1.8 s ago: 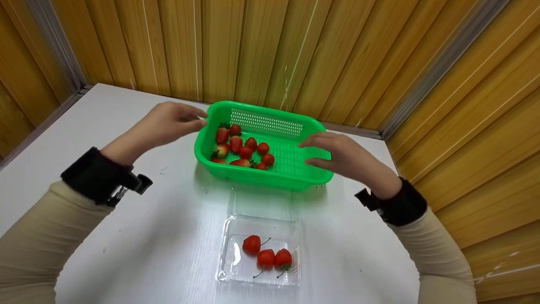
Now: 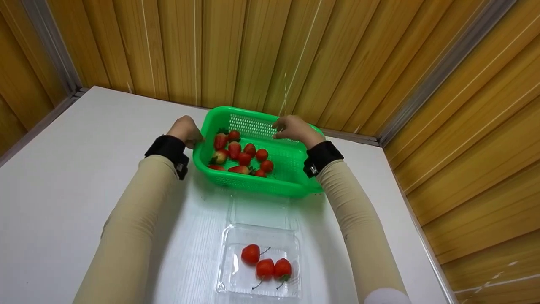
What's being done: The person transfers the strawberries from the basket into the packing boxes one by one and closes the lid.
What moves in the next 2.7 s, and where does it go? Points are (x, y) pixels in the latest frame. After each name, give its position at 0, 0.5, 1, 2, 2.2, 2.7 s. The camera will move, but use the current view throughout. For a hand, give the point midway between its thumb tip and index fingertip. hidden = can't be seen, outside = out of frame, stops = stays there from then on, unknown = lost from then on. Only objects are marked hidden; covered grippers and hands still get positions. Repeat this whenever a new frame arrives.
red cherry-like fruit with stem: (262, 155) (262, 155) (262, 155) (261, 154) (263, 150) (276, 134)

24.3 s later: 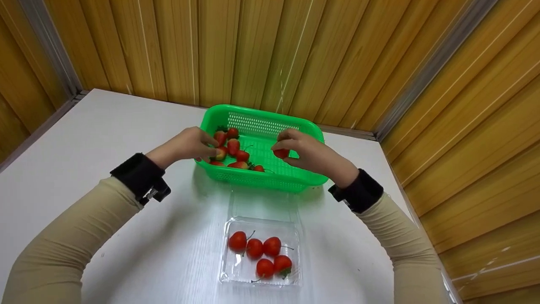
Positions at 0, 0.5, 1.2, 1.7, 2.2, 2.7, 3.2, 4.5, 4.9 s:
red cherry-like fruit with stem: hidden (273, 179) (268, 217) (252, 242) (242, 257) (239, 262) (239, 264) (241, 268) (241, 268)

